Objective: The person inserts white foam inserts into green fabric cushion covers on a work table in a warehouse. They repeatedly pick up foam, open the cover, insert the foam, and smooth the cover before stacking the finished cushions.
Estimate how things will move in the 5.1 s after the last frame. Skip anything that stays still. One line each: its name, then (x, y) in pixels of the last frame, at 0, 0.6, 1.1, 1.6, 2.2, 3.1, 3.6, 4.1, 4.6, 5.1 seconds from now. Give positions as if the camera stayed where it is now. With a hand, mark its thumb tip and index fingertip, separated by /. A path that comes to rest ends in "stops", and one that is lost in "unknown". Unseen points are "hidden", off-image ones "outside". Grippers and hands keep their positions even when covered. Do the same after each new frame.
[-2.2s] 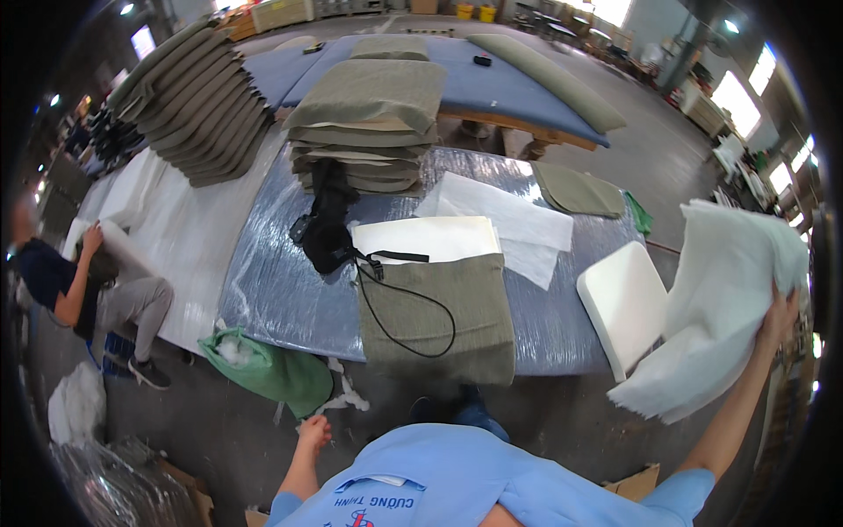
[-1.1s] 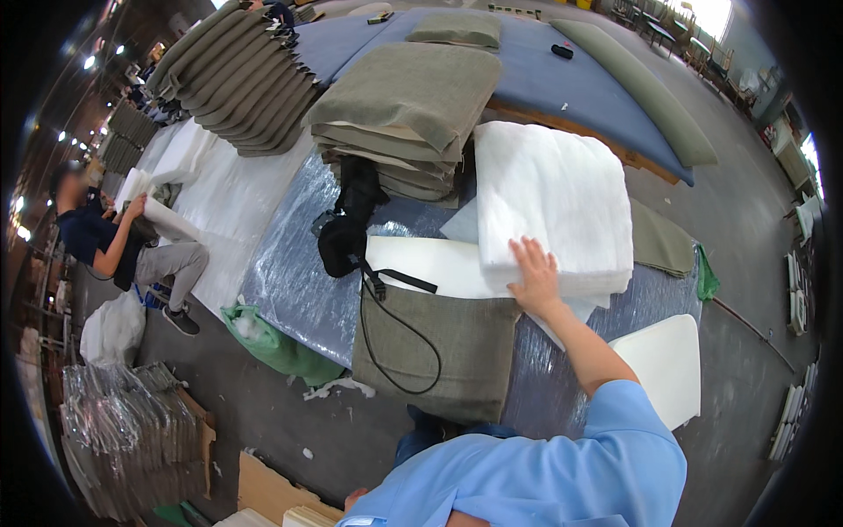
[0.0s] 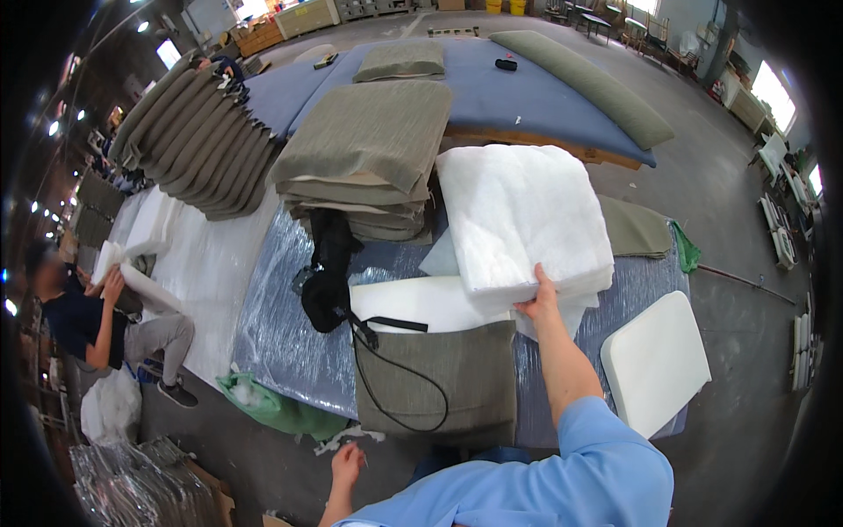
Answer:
single white batting sheet: hidden hidden (531, 192) (529, 192) (681, 170) outside outside (755, 467) (765, 268) (675, 326)
left hand: (359, 438)/(360, 432) (386, 486)/(386, 483) (375, 416)/(370, 405) (493, 271)/(495, 238) (476, 332)/(475, 309) (505, 492)/(512, 483) outside (729, 443)/(729, 446) (741, 202)/(721, 176) (637, 355)/(609, 340)
right hand: (545, 257)/(537, 268) (544, 255)/(561, 259) (475, 227)/(479, 225) (521, 185)/(517, 191) (756, 177)/(750, 172) unknown

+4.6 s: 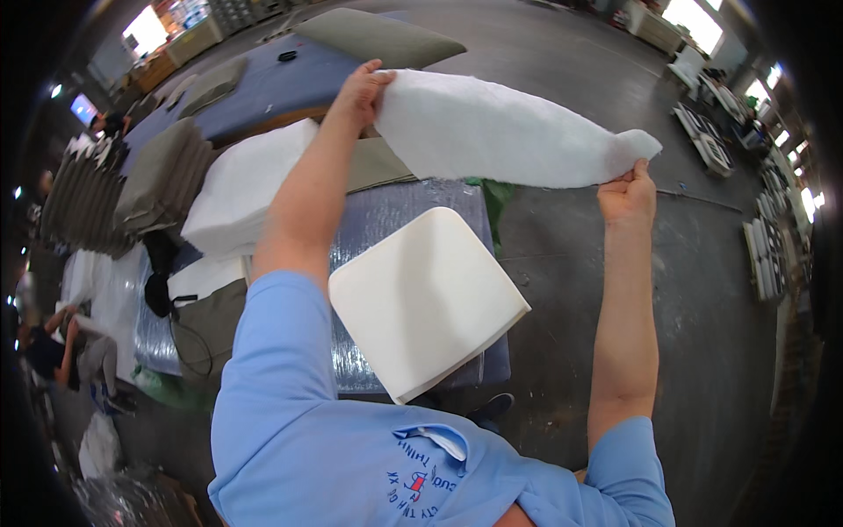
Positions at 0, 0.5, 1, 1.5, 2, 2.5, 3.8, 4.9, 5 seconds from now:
single white batting sheet: (507, 132) (401, 250) (422, 291) (420, 289) (415, 288) (413, 297) (408, 272) (417, 291) (417, 291)
left hand: (407, 77)/(391, 68) (337, 288)/(303, 277) (341, 325)/(337, 328) (328, 301)/(333, 305) (314, 288)/(317, 294) (348, 341)/(349, 344) (316, 284)/(318, 289) (363, 367)/(360, 374) (365, 369)/(362, 375)
right hand: (648, 165)/(635, 151) (527, 263)/(518, 264) (520, 306)/(519, 312) (487, 244)/(495, 244) (487, 256)/(491, 256) (498, 265)/(501, 269) (444, 191)/(450, 195) (508, 285)/(516, 283) (509, 285)/(516, 283)

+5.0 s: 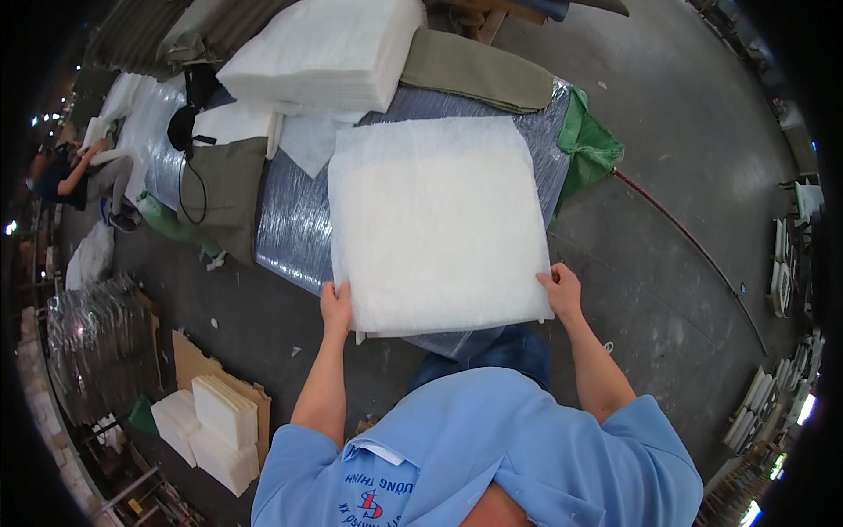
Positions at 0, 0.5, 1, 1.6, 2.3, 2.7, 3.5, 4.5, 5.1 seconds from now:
left hand: (346, 281)/(342, 285) (332, 246)/(342, 258) (335, 201)/(332, 212) (321, 185)/(332, 197) (336, 156)/(331, 172) (356, 152)/(355, 167) (349, 207)/(346, 211) (360, 252)/(356, 258) (352, 282)/(354, 278)
right hand: (539, 275)/(547, 277) (539, 247)/(546, 250) (534, 191)/(539, 198) (529, 168)/(535, 183) (518, 137)/(519, 149) (495, 145)/(499, 151) (521, 201)/(532, 198) (527, 238)/(533, 238) (544, 256)/(542, 253)

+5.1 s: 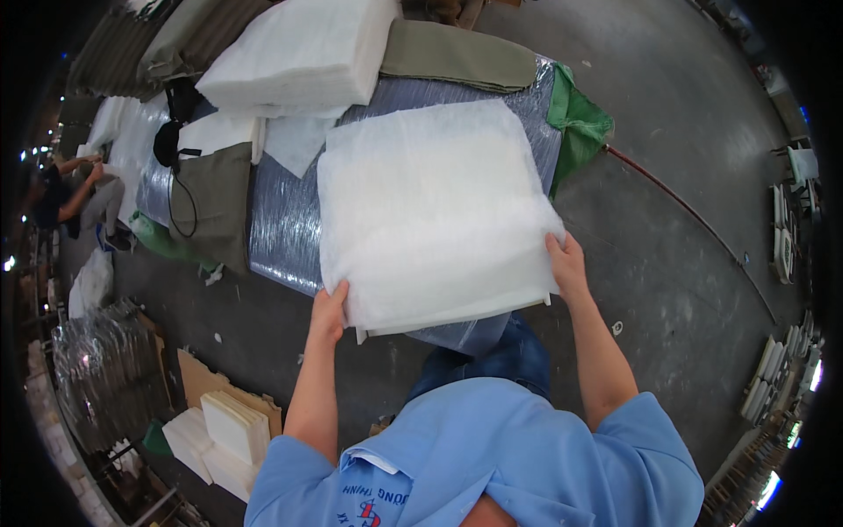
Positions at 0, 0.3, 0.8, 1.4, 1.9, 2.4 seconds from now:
left hand: (347, 281)/(349, 278) (340, 285)/(343, 287) (340, 290)/(345, 293) (334, 287)/(346, 294) (325, 185)/(324, 194) (321, 155)/(324, 166)
right hand: (542, 235)/(540, 233) (551, 245)/(555, 249) (553, 249)/(556, 258) (557, 244)/(559, 252) (519, 153)/(524, 164) (498, 116)/(496, 124)

